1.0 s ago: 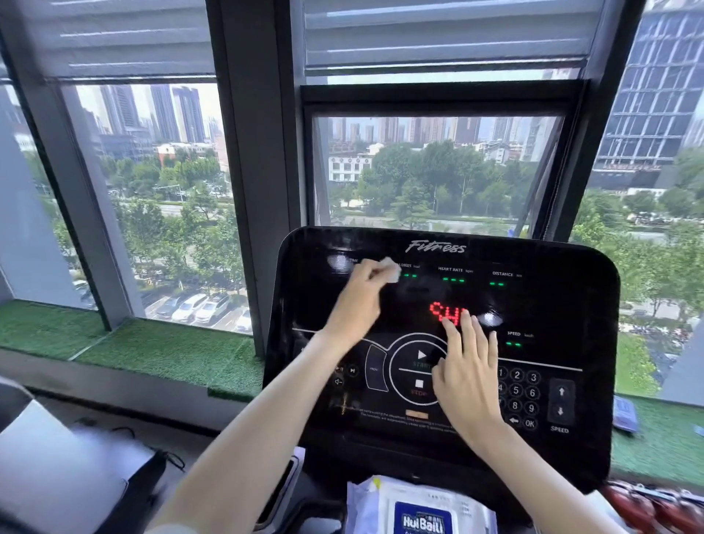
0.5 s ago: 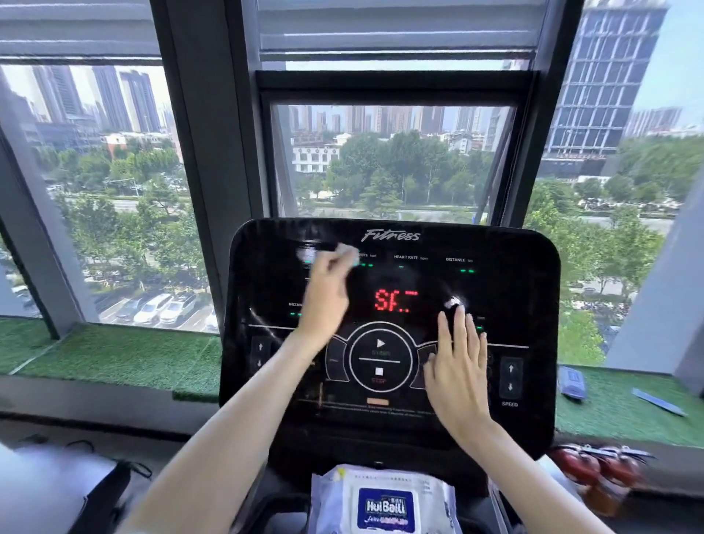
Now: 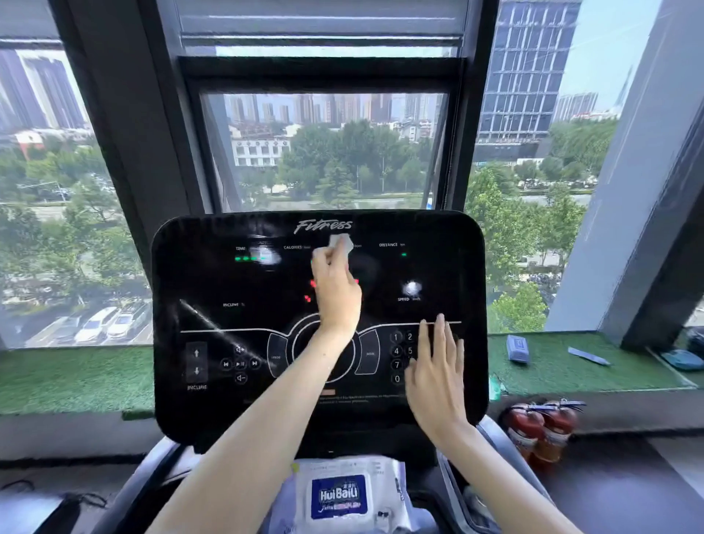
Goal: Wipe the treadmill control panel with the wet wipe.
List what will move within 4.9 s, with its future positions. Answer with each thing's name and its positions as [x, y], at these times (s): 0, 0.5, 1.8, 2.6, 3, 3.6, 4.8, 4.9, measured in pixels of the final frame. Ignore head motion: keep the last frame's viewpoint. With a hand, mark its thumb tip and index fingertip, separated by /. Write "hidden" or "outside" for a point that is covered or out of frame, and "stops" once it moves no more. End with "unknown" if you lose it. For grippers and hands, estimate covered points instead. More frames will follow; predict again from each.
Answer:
white wet wipe: [341, 243] [441, 294] [298, 319] [257, 380] [291, 375] [326, 283] [215, 293] [239, 297]
left hand: [341, 275]/[355, 246] [415, 300]/[438, 301] [281, 337]/[300, 321] [236, 398]/[258, 380] [289, 401]/[291, 371] [322, 314]/[327, 278] [202, 326]/[222, 288] [227, 337]/[246, 298]
right hand: [416, 367]/[428, 327] [436, 396]/[445, 355] [367, 462]/[358, 423] [355, 461]/[349, 426] [362, 452]/[351, 429] [451, 445]/[434, 423] [337, 426]/[334, 401] [329, 425]/[328, 393]

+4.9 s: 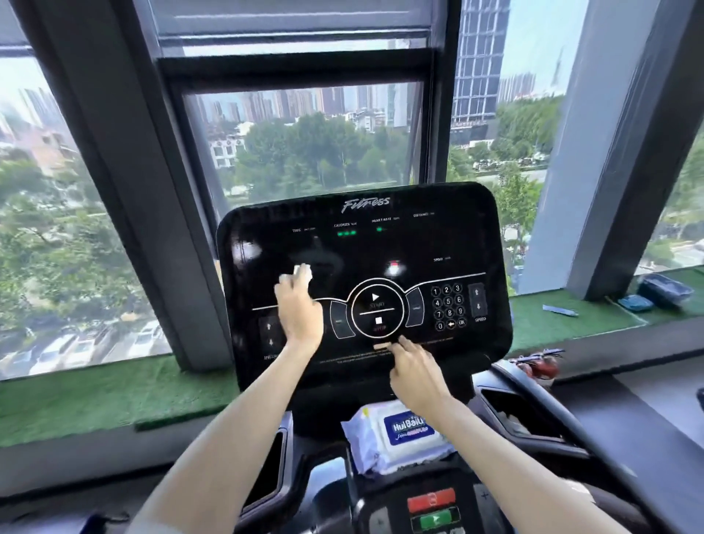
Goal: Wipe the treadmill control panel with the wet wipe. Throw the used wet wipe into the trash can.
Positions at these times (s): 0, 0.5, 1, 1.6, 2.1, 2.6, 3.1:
white wet wipe: [303, 272] [296, 259] [284, 267] [472, 371] outside hidden hidden
left hand: [298, 308]/[308, 273] [293, 283]/[301, 255] [280, 298]/[288, 264] [483, 373]/[478, 353] outside unknown
right hand: [401, 364]/[391, 342] [410, 366]/[397, 345] [419, 380]/[405, 359] [497, 385]/[499, 363] outside unknown

